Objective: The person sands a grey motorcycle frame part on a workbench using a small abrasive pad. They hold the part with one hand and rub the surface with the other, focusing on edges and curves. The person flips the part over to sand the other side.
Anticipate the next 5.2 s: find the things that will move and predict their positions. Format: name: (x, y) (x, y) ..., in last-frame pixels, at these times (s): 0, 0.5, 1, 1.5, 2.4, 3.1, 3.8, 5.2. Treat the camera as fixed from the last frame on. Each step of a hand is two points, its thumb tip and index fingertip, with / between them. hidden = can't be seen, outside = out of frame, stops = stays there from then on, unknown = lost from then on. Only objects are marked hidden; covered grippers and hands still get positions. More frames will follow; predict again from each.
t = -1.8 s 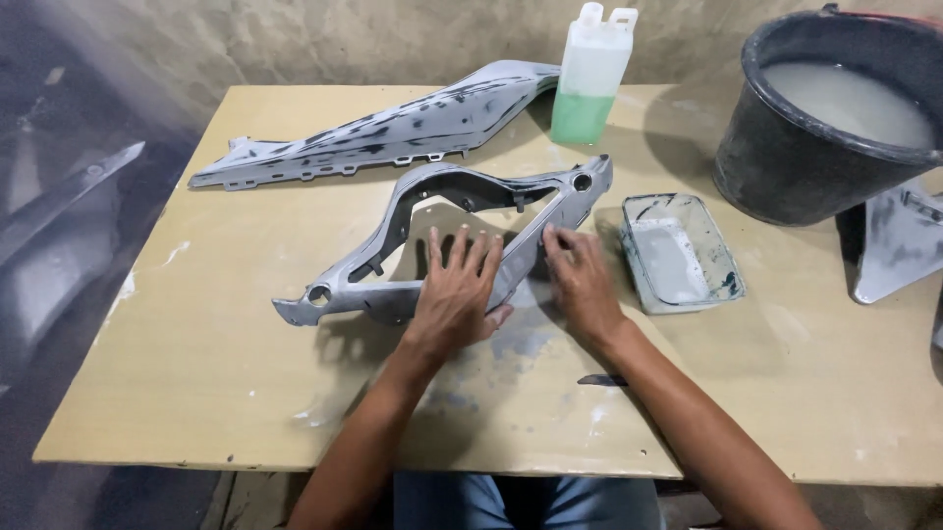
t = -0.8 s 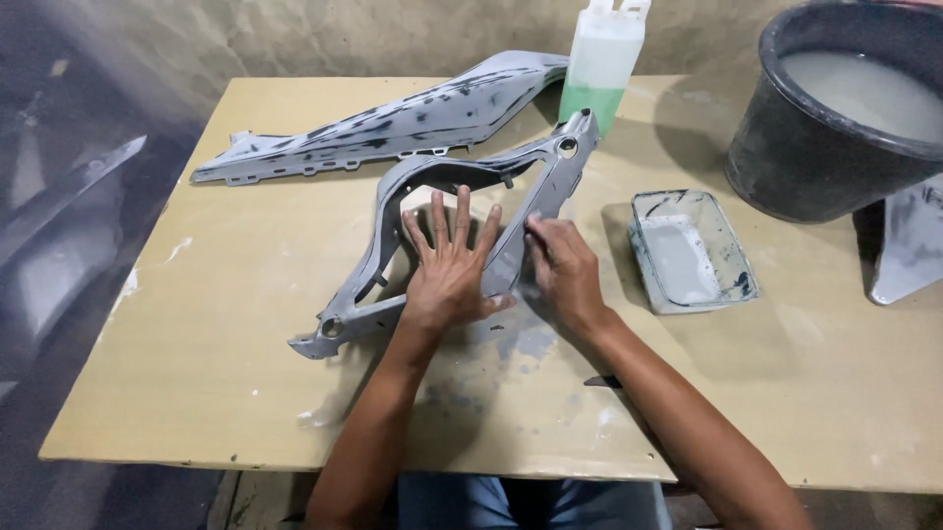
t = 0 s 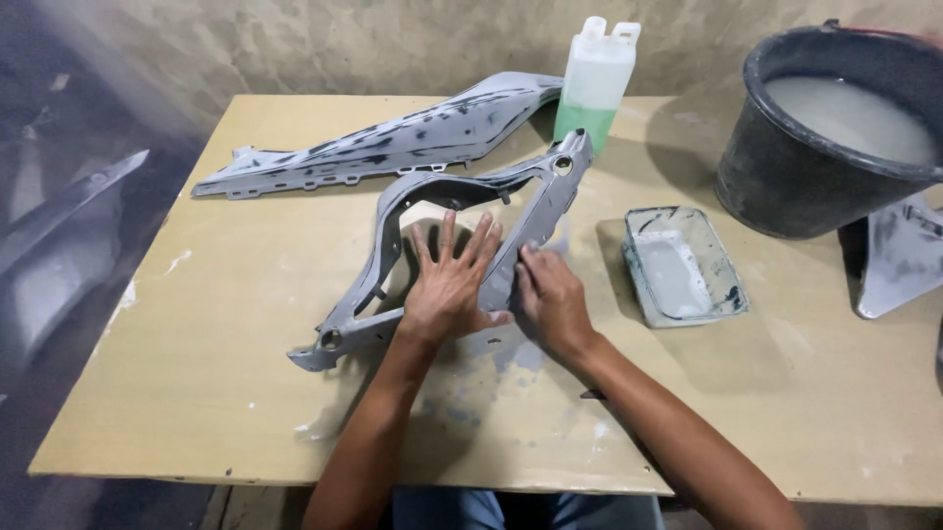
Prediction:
grey motorcycle handlebar cover: (449, 261) (451, 260) (452, 259) (447, 243) (459, 240) (461, 248) stops
small abrasive pad: (523, 252) (526, 254) (540, 244) (648, 244) (512, 270) (519, 266) (514, 269) (526, 261)
left hand: (508, 320)/(498, 228) (507, 320)/(495, 228) (516, 302)/(492, 235) (489, 307)/(493, 229) (507, 292)/(483, 236) (502, 302)/(497, 244) (516, 303)/(494, 247) (512, 317)/(496, 254)
right hand: (521, 259)/(520, 238) (520, 266)/(517, 247) (542, 267)/(536, 249) (656, 260)/(648, 252) (526, 291)/(497, 278) (535, 284)/(510, 272) (531, 286)/(505, 275) (541, 283)/(516, 266)

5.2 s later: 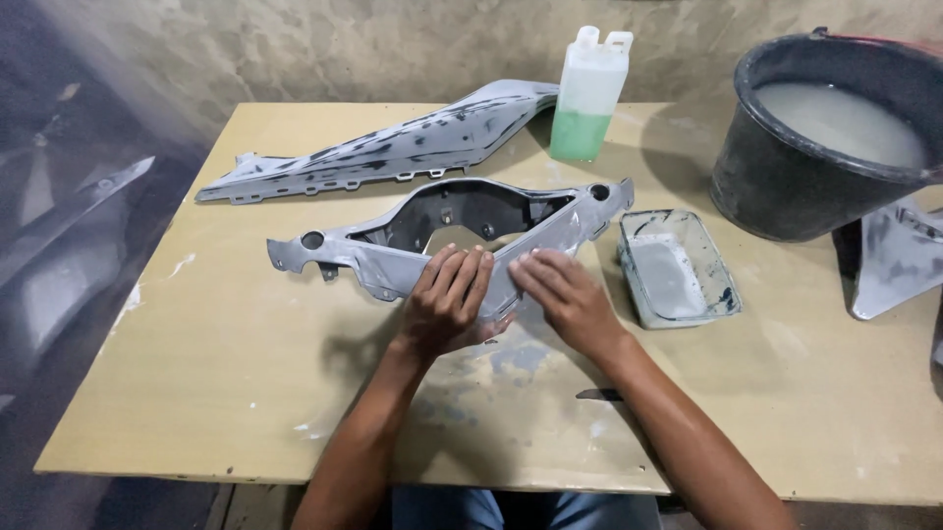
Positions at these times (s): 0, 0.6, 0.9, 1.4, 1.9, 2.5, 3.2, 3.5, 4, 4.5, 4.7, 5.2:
small abrasive pad: (520, 262) (523, 256) (536, 247) (507, 273) (534, 247) (514, 267) (555, 226) (552, 238) (561, 234) (546, 235) (502, 276) (533, 254)
right hand: (536, 283)/(510, 267) (534, 279)/(509, 262) (548, 270)/(528, 249) (521, 294)/(491, 282) (545, 268)/(524, 251) (526, 287)/(502, 275) (557, 248)/(543, 224) (568, 262)/(540, 244) (581, 255)/(549, 239) (550, 260)/(533, 238) (512, 301)/(488, 287) (541, 274)/(525, 257)

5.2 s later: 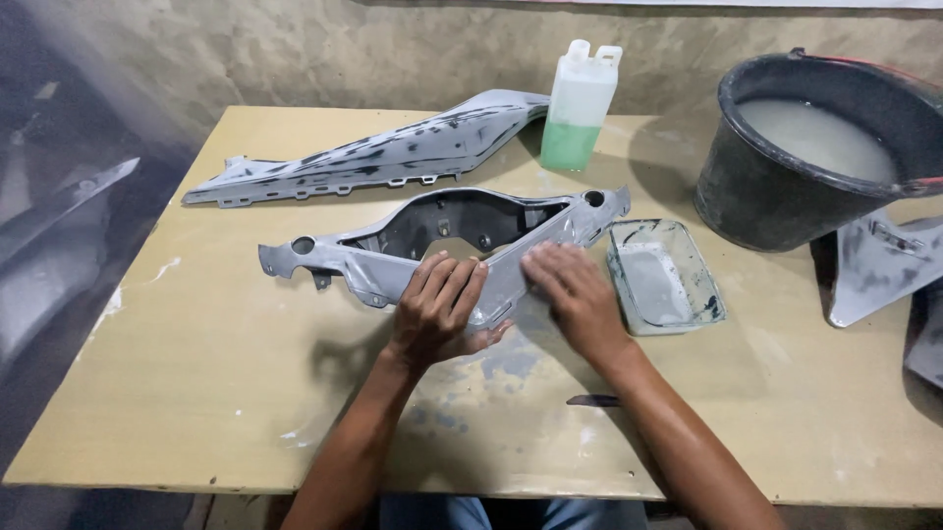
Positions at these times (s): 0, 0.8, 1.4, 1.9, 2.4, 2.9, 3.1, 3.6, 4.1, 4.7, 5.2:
small abrasive pad: (532, 258) (562, 230) (553, 250) (530, 273) (521, 278) (551, 253) (516, 291) (550, 251) (530, 278) (567, 248) (558, 257)
right hand: (539, 278)/(523, 260) (570, 245)/(555, 234) (558, 272)/(541, 258) (531, 303)/(513, 288) (534, 308)/(512, 291) (564, 277)/(541, 255) (531, 316)/(504, 304) (558, 275)/(540, 255) (539, 304)/(518, 283) (571, 274)/(555, 252) (562, 288)/(543, 264)

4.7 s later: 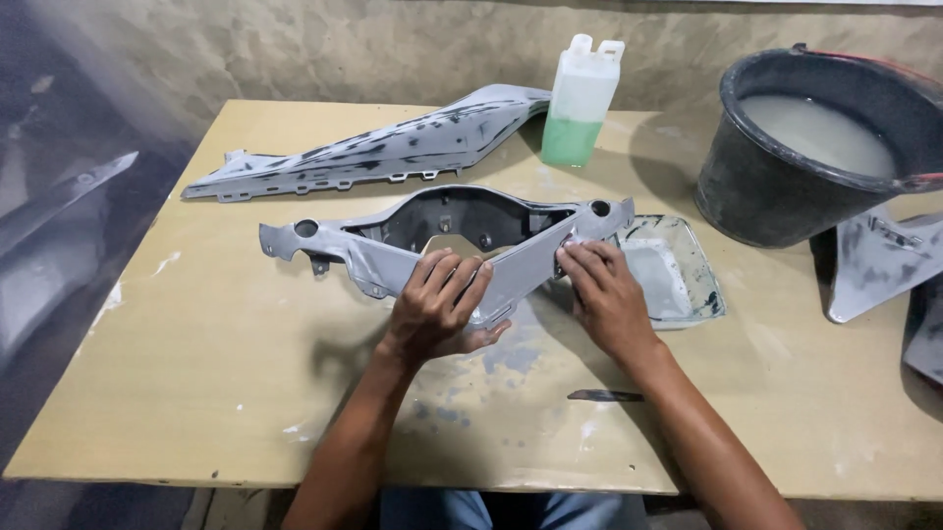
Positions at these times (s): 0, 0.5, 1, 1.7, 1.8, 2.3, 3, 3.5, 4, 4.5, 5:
small abrasive pad: (567, 246) (558, 255) (531, 284) (535, 288) (557, 271) (551, 270) (548, 266) (544, 278) (561, 262) (530, 286) (513, 297)
left hand: (507, 316)/(489, 264) (504, 316)/(488, 266) (508, 319)/(489, 265) (499, 322)/(490, 270) (500, 322)/(493, 271) (475, 321)/(490, 261) (503, 314)/(485, 258) (492, 313)/(486, 268) (495, 311)/(489, 268) (498, 311)/(492, 261) (503, 312)/(495, 258)
right hand: (572, 272)/(555, 250) (562, 286)/(543, 262) (539, 312)/(516, 294) (542, 313)/(524, 298) (560, 301)/(546, 278) (553, 297)/(536, 278) (558, 289)/(538, 270) (551, 303)/(531, 285) (570, 307)/(552, 266) (537, 312)/(517, 292) (524, 323)/(499, 305)

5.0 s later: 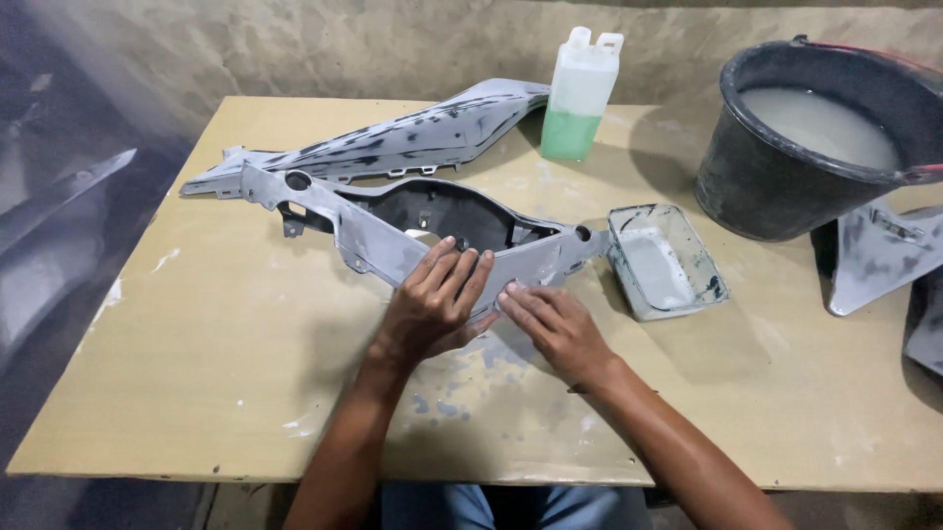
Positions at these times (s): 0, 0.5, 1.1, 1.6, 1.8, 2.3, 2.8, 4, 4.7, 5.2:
small abrasive pad: (510, 290) (541, 254) (501, 276) (516, 259) (527, 255) (517, 277) (536, 278) (548, 260) (553, 254) (551, 251)
left hand: (500, 306)/(491, 252) (503, 304)/(494, 255) (506, 307)/(495, 255) (504, 304)/(494, 252) (505, 302)/(496, 252) (501, 307)/(486, 264) (499, 306)/(489, 271) stops
right hand: (521, 317)/(496, 299) (548, 278)/(531, 256) (502, 297)/(483, 286) (536, 279)/(510, 261) (536, 276)/(519, 256) (529, 294)/(506, 286) (554, 301)/(526, 292) (554, 288)/(534, 275) (558, 270)/(537, 262) (563, 267)/(543, 262)

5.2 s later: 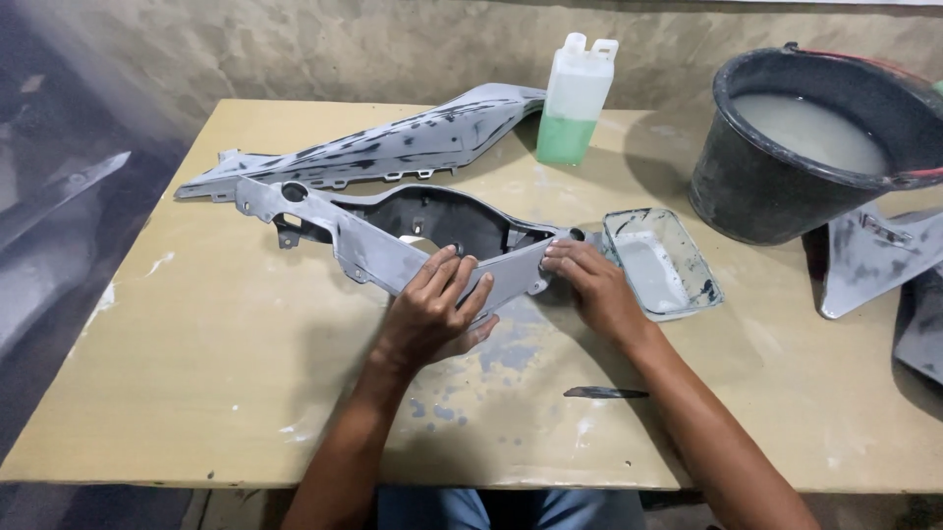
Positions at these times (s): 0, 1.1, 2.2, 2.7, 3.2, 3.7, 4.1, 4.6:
small abrasive pad: (550, 252) (533, 278) (544, 259) (553, 252) (553, 266) (551, 266) (569, 259) (586, 254)
right hand: (561, 268)/(542, 262) (552, 299)/(525, 293) (558, 274)/(538, 266) (563, 265)/(544, 257) (564, 291)/(542, 271) (569, 294)/(543, 271) (573, 278)/(560, 263) (595, 276)/(579, 252)

